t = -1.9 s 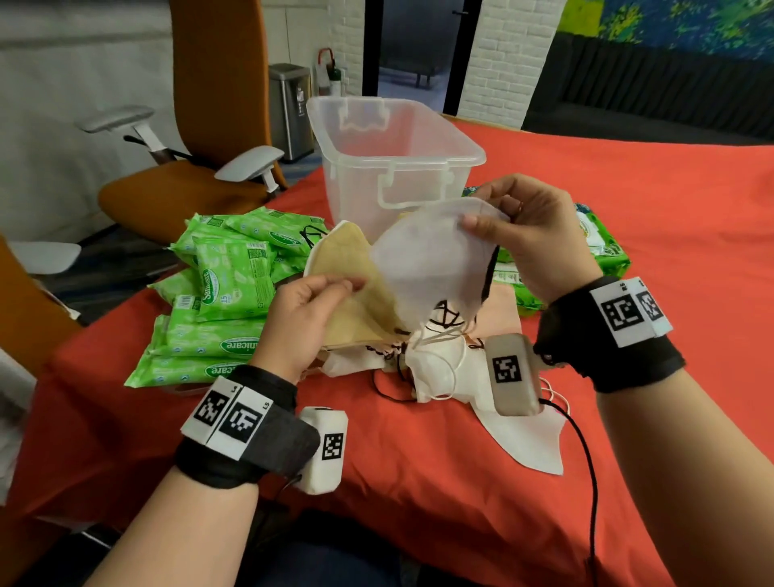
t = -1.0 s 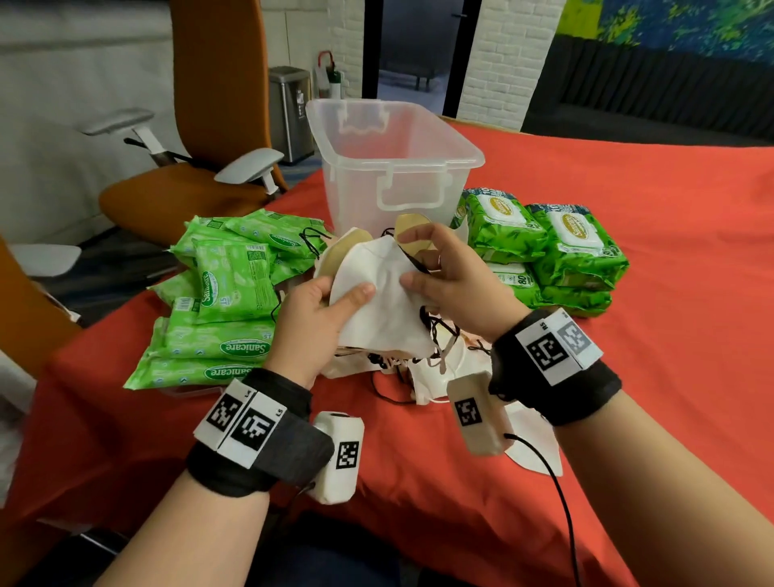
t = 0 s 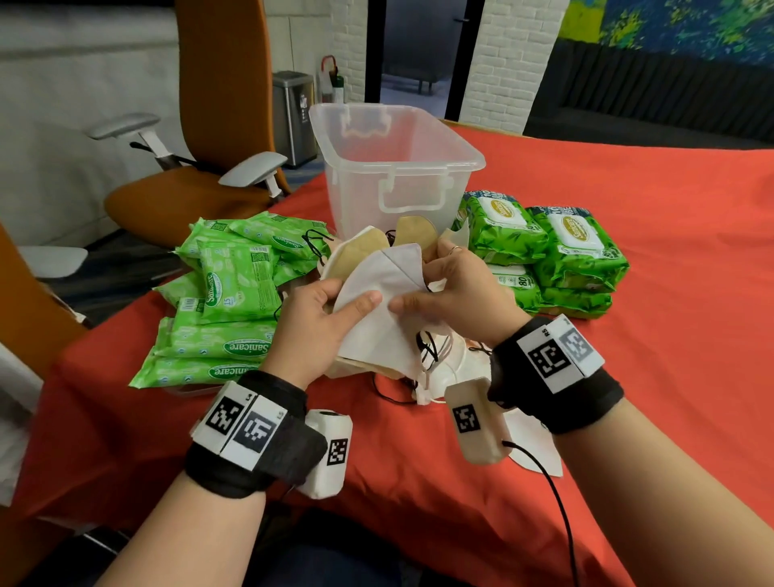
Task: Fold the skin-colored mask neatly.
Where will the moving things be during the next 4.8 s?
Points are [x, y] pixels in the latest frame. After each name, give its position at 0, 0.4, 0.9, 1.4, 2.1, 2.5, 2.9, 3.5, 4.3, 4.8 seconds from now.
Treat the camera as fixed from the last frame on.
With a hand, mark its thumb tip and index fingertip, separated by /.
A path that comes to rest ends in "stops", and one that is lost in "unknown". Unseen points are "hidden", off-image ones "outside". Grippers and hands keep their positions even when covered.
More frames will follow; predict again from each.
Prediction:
stack of folded face masks: [375, 303] [379, 305] [388, 297] [384, 303] [390, 304] [407, 267] [404, 269] [420, 260] [408, 316] [413, 312]
white face mask: [382, 309] [385, 302] [388, 289] [384, 303] [390, 295] [411, 250] [409, 252] [423, 242] [408, 304] [417, 304]
left hand: [384, 291]/[377, 290] [379, 303]/[378, 294] [382, 310]/[382, 281] [386, 312]/[386, 286] [395, 330]/[392, 278] [362, 274]/[332, 231] [414, 327]/[349, 249] [388, 273]/[348, 230] [388, 303]/[392, 259] [393, 293]/[397, 277]
right hand: [381, 302]/[391, 290] [385, 288]/[406, 254] [396, 263]/[413, 252] [378, 276]/[394, 249] [378, 275]/[396, 220] [423, 246]/[437, 221] [420, 247]/[439, 219] [433, 238]/[455, 210] [416, 262]/[416, 244] [413, 256]/[411, 199]

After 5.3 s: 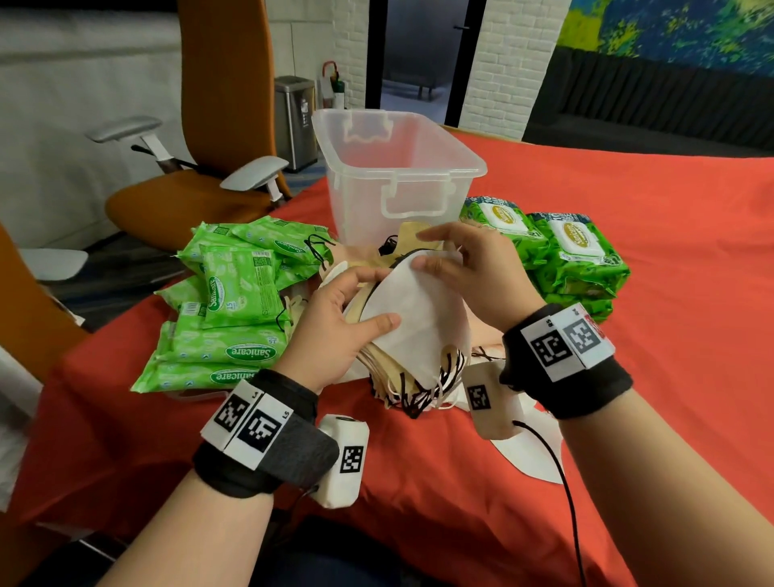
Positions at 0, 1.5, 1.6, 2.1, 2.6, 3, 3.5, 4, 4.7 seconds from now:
stack of folded face masks: [414, 324] [395, 302] [396, 301] [378, 284] [392, 283] [387, 285] [396, 299] [382, 301] [390, 306]
white face mask: [416, 315] [392, 296] [392, 295] [376, 278] [389, 277] [384, 282] [393, 296] [380, 298] [388, 303]
left hand: [402, 317]/[398, 275] [391, 306]/[386, 277] [398, 315]/[388, 284] [375, 289]/[371, 260] [382, 290]/[377, 262] [373, 293]/[374, 267] [392, 306]/[390, 284] [376, 310]/[373, 289] [396, 312]/[395, 275]
right hand: [410, 259]/[415, 235] [412, 327]/[400, 286] [407, 318]/[402, 285] [415, 331]/[427, 358] [421, 319]/[417, 324] [494, 295]/[471, 295] [412, 314]/[425, 235] [439, 346]/[421, 321] [429, 294]/[432, 269]

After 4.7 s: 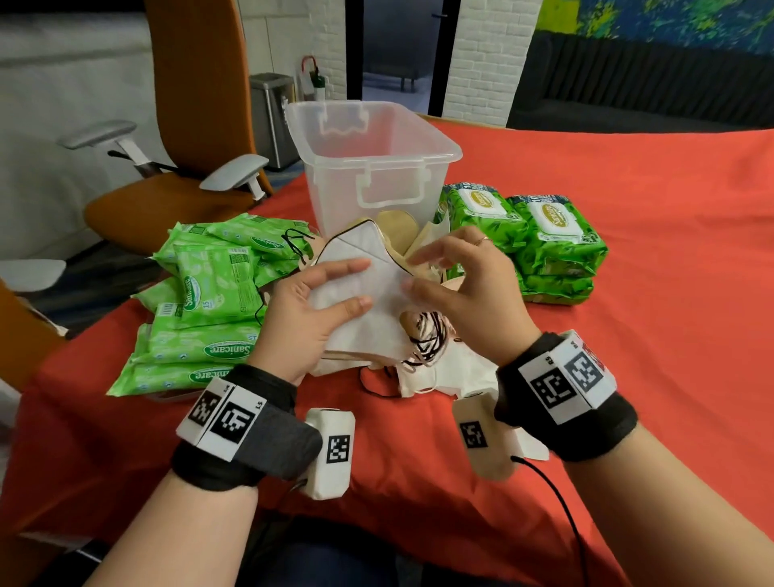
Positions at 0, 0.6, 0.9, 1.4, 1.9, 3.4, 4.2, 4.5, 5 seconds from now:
stack of folded face masks: [365, 294] [368, 295] [375, 297] [375, 295] [368, 290] [368, 301] [397, 345] [407, 343] [408, 321]
skin-colored face mask: hidden hidden hidden hidden hidden [490, 273] [462, 288] [446, 292] [417, 309]
white face mask: [363, 290] [366, 292] [373, 295] [373, 292] [367, 288] [366, 295] [389, 339] [383, 280] [385, 261]
left hand: [372, 300]/[368, 262] [389, 295]/[354, 221] [388, 304]/[362, 252] [380, 297]/[358, 243] [377, 289]/[346, 227] [357, 292]/[341, 238] [392, 284]/[413, 296] [405, 321]/[402, 291] [383, 295]/[399, 281]
right hand: [404, 280]/[406, 255] [389, 291]/[404, 264] [383, 298]/[398, 256] [385, 292]/[417, 276] [381, 284]/[403, 267] [525, 263]/[520, 262] [491, 247]/[498, 229] [487, 260]/[487, 243] [441, 284]/[432, 250]

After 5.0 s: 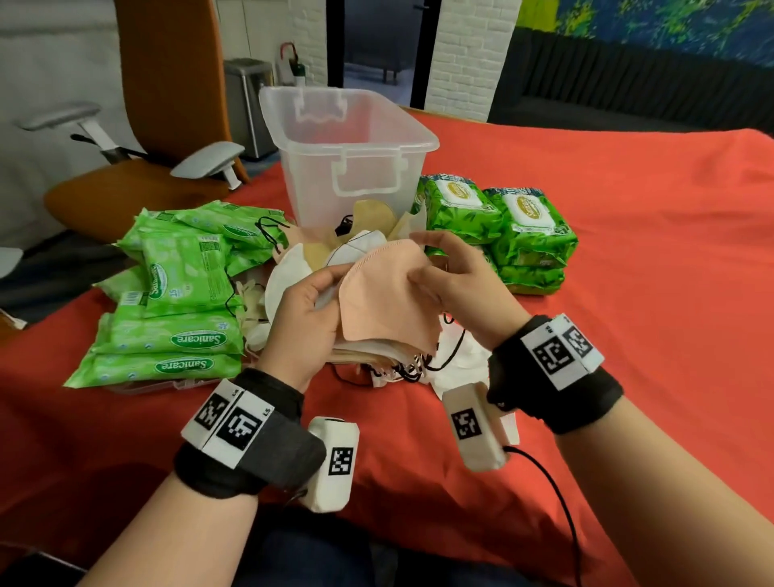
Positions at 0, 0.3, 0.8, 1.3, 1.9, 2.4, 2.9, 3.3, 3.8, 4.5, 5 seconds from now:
stack of folded face masks: [381, 309] [379, 308] [377, 307] [360, 304] [369, 299] [375, 303] [368, 305] [356, 284] [354, 298] [350, 309] [380, 322]
skin-colored face mask: [387, 294] [386, 299] [389, 299] [362, 257] [372, 292] [374, 297] [368, 300] [356, 278] [355, 292] [350, 303] [371, 309]
white face mask: [358, 248] [357, 249] [355, 249] [350, 309] hidden hidden hidden hidden hidden hidden hidden
white face mask: [462, 366] [462, 366] [462, 366] [462, 366] [462, 366] [462, 366] [462, 366] [462, 366] [480, 388] [476, 295] [424, 319]
left hand: [356, 282]/[372, 268] [373, 282]/[371, 269] [366, 295]/[365, 275] [310, 229]/[362, 253] [356, 285]/[366, 285] [366, 295]/[370, 249] [363, 298]/[372, 283] [347, 286]/[346, 270] [345, 296]/[350, 276] [340, 301]/[348, 285] [388, 309]/[390, 290]
right hand: [414, 272]/[406, 238] [409, 274]/[404, 239] [392, 287]/[400, 271] [378, 283]/[375, 269] [380, 259]/[397, 252] [366, 268]/[393, 212] [404, 345]/[388, 315] [435, 313]/[427, 286] [468, 396]/[472, 333] [492, 284]/[489, 273] [408, 283]/[389, 264]

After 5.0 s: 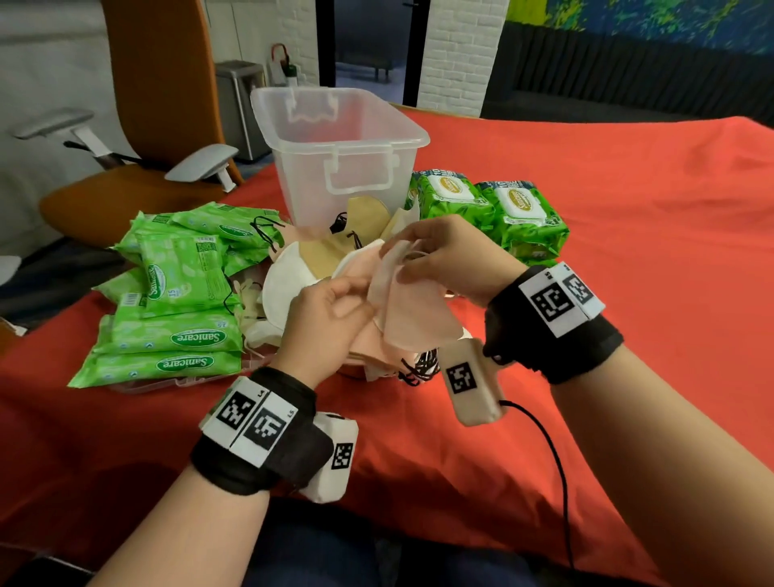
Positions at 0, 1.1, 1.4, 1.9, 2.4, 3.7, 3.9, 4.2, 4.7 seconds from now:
stack of folded face masks: [375, 315] [361, 329] [352, 328] [355, 334] [346, 306] [376, 304] [372, 287] [371, 299] [339, 264]
skin-colored face mask: [366, 303] [353, 348] [344, 349] [347, 346] [348, 300] hidden hidden hidden hidden
white face mask: [411, 303] [385, 295] [382, 296] [377, 310] [418, 219] [372, 303] [365, 295] [366, 314] [282, 271]
left hand: [383, 302]/[384, 283] [370, 301]/[364, 281] [363, 302]/[360, 281] [371, 312]/[368, 287] [347, 291]/[353, 275] [370, 292]/[374, 264] [371, 278]/[349, 196] [376, 289]/[386, 268] [317, 251]/[318, 230]
right hand: [401, 276]/[382, 257] [373, 274]/[392, 259] [395, 286]/[425, 273] [376, 269]/[383, 255] [455, 175]/[463, 190] [376, 247]/[394, 202] [369, 289]/[389, 215] [387, 339]/[364, 286] [416, 290]/[397, 232]

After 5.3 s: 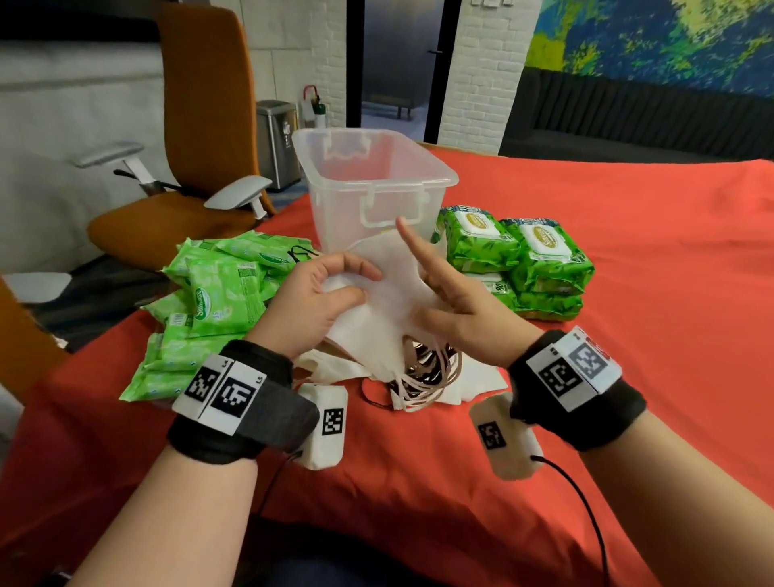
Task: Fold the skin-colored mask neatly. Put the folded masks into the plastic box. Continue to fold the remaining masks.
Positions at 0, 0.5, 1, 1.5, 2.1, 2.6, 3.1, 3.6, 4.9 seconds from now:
stack of folded face masks: [381, 309] [390, 273] hidden hidden hidden [365, 200] [365, 200] [365, 200] hidden
white face mask: [377, 300] [386, 266] hidden hidden hidden [364, 198] [364, 198] [364, 198] hidden
white face mask: hidden hidden [370, 338] [370, 338] [370, 338] [370, 338] [379, 330] [373, 311] [394, 336]
tan face mask: hidden hidden [430, 342] [430, 342] [430, 342] [430, 342] [430, 342] [418, 346] [424, 303]
left hand: [371, 295]/[381, 281] [347, 284]/[349, 264] unknown
right hand: [417, 314]/[393, 225] [423, 277]/[391, 243] unknown

